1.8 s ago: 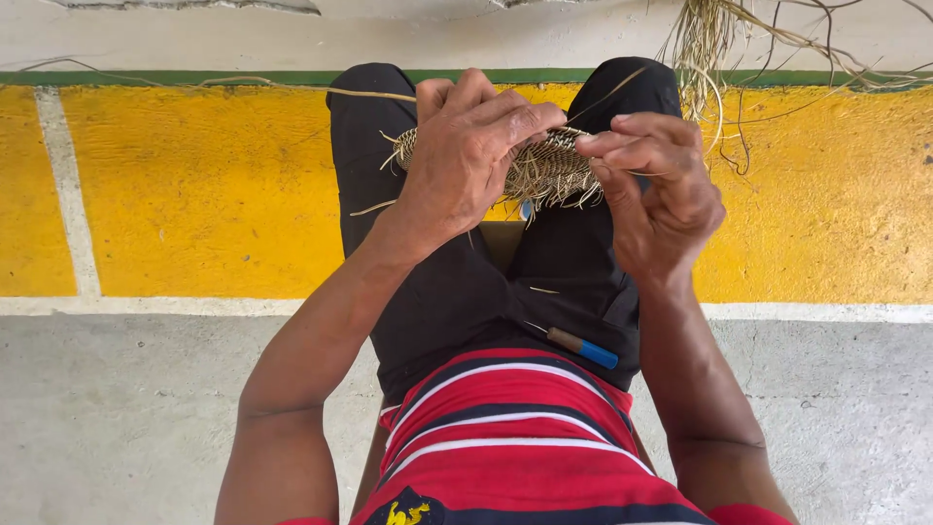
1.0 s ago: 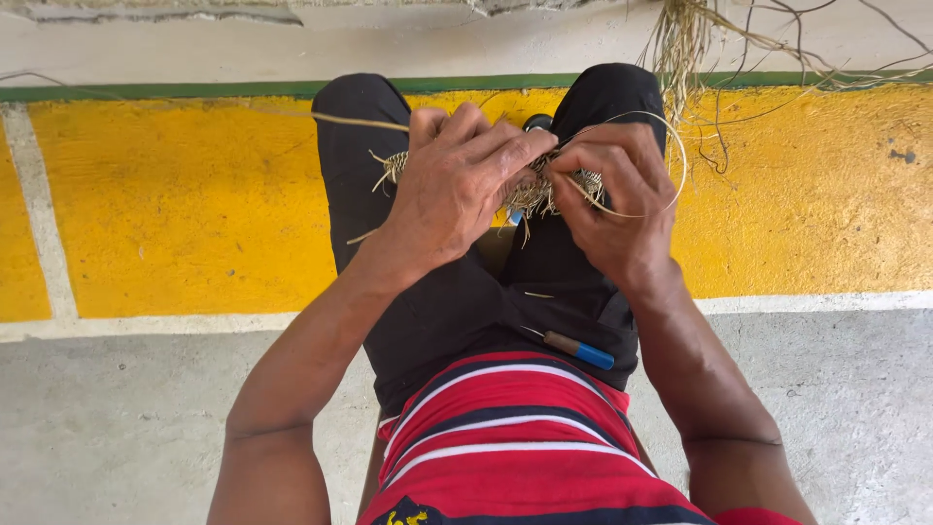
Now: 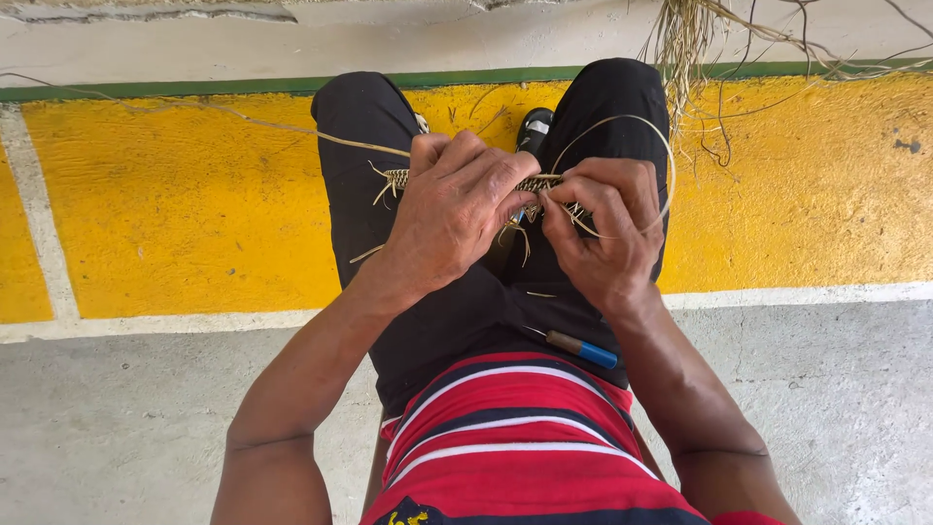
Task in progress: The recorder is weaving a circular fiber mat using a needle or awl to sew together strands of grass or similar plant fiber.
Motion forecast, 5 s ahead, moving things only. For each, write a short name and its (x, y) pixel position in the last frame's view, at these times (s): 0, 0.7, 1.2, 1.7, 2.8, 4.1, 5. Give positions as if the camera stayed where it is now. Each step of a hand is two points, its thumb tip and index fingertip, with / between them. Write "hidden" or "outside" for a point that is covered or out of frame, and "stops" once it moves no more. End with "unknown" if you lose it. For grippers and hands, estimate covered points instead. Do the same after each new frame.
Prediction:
round woven fiber mat: (496, 194) (492, 190) (491, 189) (497, 187) (509, 176) (542, 170) (504, 172)
thin fiber sewing strand: (665, 141) (672, 160) (673, 188) (655, 201) (564, 145) (477, 66) (501, 65)
left hand: (536, 202)/(536, 163) (532, 214)/(538, 181) (531, 224)/(538, 187) (520, 226)/(534, 194) (522, 222)/(531, 195) (527, 185)/(555, 161) (472, 211)/(476, 188)
right hand: (545, 196)/(560, 188) (543, 207)/(560, 206) (540, 212)/(562, 212) (544, 226)/(552, 215) (634, 30)/(632, 27) outside (551, 227)/(540, 206)

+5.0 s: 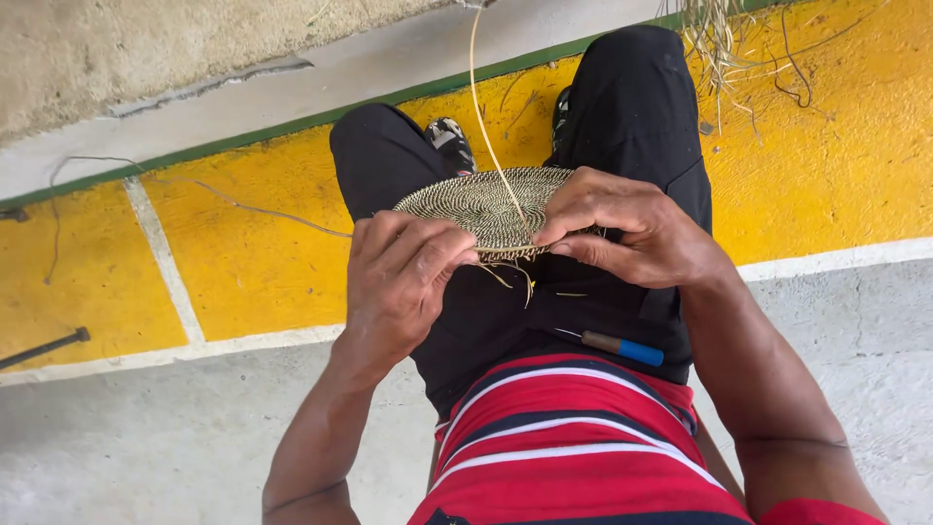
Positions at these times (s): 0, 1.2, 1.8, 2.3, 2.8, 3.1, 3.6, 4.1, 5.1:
round woven fiber mat: (500, 211) (499, 231) (482, 236) (474, 224) (482, 218) (479, 218) (477, 218) (478, 218) (479, 226)
thin fiber sewing strand: (478, 109) (494, 109) (519, 119) (587, 155) (622, 118) (615, 127) (624, 124) (625, 120) (642, 254)
left hand: (474, 254)/(471, 236) (508, 245)/(507, 226) (516, 230)/(512, 215) (515, 207)/(513, 191) (514, 219)/(525, 176) (514, 218)/(505, 176) (516, 218)/(513, 176) (515, 216)/(520, 169) (505, 232)/(537, 205)
right hand: (559, 256)/(542, 240) (559, 244)/(552, 223) (540, 182)/(540, 190) (701, 85)/(691, 92) (581, 229)/(598, 228) (571, 226)/(589, 229) (577, 230)/(594, 227) (576, 225)/(592, 220) (570, 206)/(557, 190)

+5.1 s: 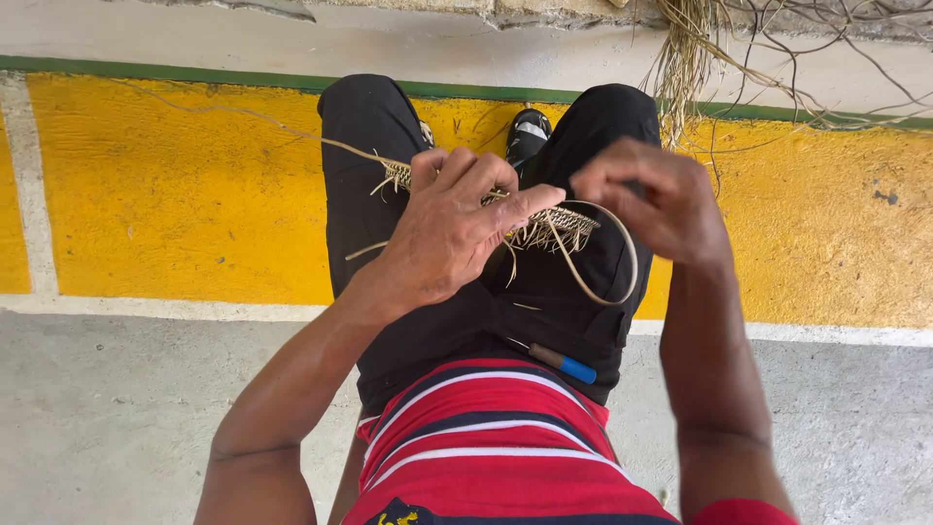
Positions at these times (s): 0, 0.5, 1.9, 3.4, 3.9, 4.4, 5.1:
round woven fiber mat: (493, 204) (491, 202) (493, 201) (487, 193) (483, 193) (510, 187) (503, 196)
thin fiber sewing strand: (633, 262) (597, 307) (609, 146) (656, 116) (632, 153) (546, 266) (548, 119)
left hand: (512, 218)/(561, 194) (512, 217)/(564, 199) (538, 189)/(541, 174) (516, 176)/(554, 157) (518, 176)/(554, 159) (530, 185)/(561, 171) (526, 182)/(551, 172)
right hand: (574, 208)/(571, 189) (562, 200)/(547, 185) (664, 84)/(664, 135) (573, 201)/(587, 192) (550, 185)/(559, 186) (551, 157)/(544, 139) (565, 55)/(578, 78)

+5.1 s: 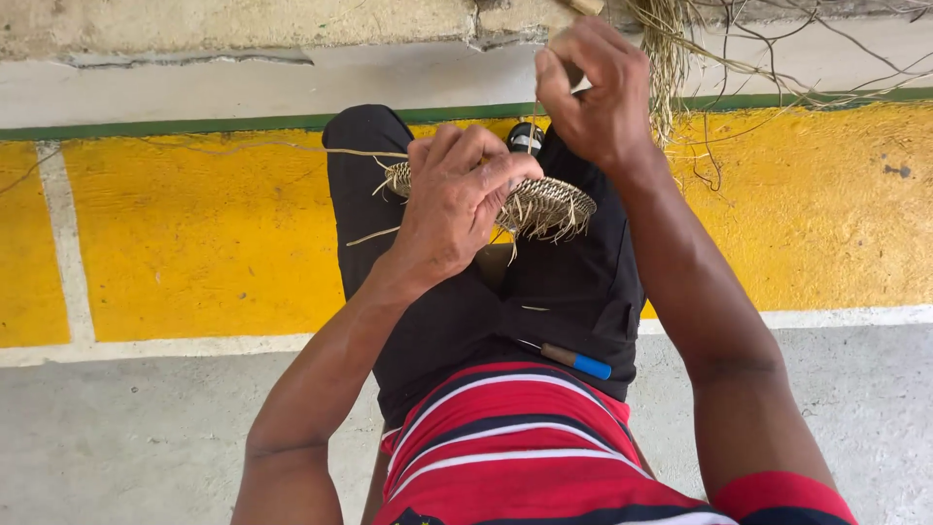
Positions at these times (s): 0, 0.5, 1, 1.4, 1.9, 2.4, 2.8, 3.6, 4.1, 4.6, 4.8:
thin fiber sewing strand: (534, 124) (533, 115) (589, 90) (603, 129) (602, 158) (582, 193) (560, 266) (506, 114) (588, 73) (587, 147) (586, 148)
left hand: (516, 182)/(537, 169) (505, 181)/(517, 169) (496, 185)/(526, 163) (503, 184)/(531, 162) (506, 182)/(533, 159) (502, 197)/(531, 173) (501, 207)/(534, 186) (500, 195)/(522, 182) (504, 205)/(518, 172) (501, 203)/(522, 169) (503, 205)/(525, 170)
right hand: (541, 65)/(556, 84) (555, 43)/(551, 58) (559, 191)/(581, 171) (550, 194)/(561, 189) (537, 186)/(539, 182) (548, 199)/(549, 183) (531, 164)/(524, 157) (510, 14)/(537, 49) (582, 193)/(601, 175) (530, 206)/(535, 198) (531, 202)/(533, 197)

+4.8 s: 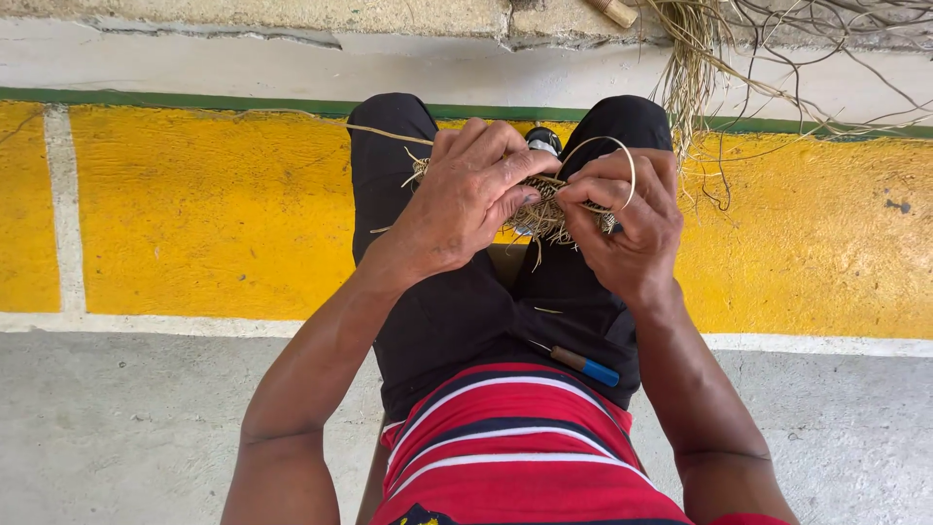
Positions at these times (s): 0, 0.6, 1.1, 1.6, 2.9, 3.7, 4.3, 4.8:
round woven fiber mat: (515, 200) (516, 212) (525, 225) (539, 219) (522, 226) (516, 219) (519, 227) (509, 228)
thin fiber sewing strand: (624, 147) (615, 194) (567, 287) (529, 185) (542, 130) (549, 126) (635, 198) (614, 209)
left hand: (534, 199)/(561, 166) (528, 218)/(556, 188) (528, 247)/(554, 214) (532, 242)/(554, 215) (514, 263)/(509, 241) (531, 258)/(512, 255) (525, 236)/(536, 222) (491, 248)/(537, 208)
right hand: (561, 199)/(566, 194) (565, 231)/(560, 211) (556, 190)/(549, 177) (521, 134)/(555, 155) (556, 261)/(570, 251) (559, 250)/(571, 243) (689, 181)/(666, 184) (574, 269)/(586, 261)

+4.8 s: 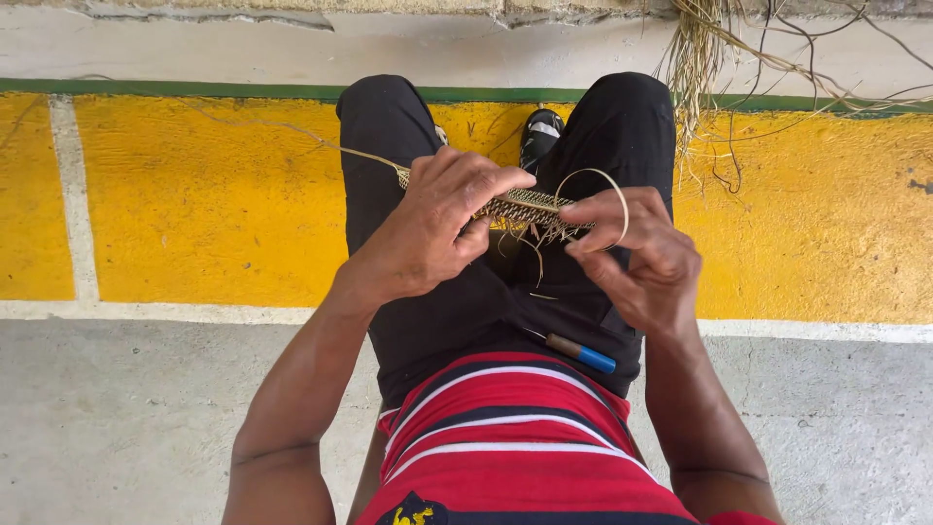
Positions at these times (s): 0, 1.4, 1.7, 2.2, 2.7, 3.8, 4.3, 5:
round woven fiber mat: (501, 204) (505, 196) (499, 194) (514, 173) (509, 172) (499, 173) (507, 188) (510, 176)
thin fiber sewing strand: (612, 182) (589, 240) (572, 252) (571, 126) (595, 115) (608, 141) (587, 216) (571, 178)
left hand: (483, 225)/(530, 182) (532, 219)/(531, 206) (533, 216)/(534, 202) (551, 152)/(556, 144) (538, 153)/(551, 142) (533, 158)/(560, 139) (531, 186)/(562, 164) (532, 182)/(565, 158)
right hand: (570, 246)/(582, 238) (556, 199)/(545, 180) (558, 185)/(555, 176) (566, 60)/(579, 89) (668, 45)/(653, 74) (560, 172)/(564, 164) (566, 163)/(552, 147) (556, 115)/(564, 125)

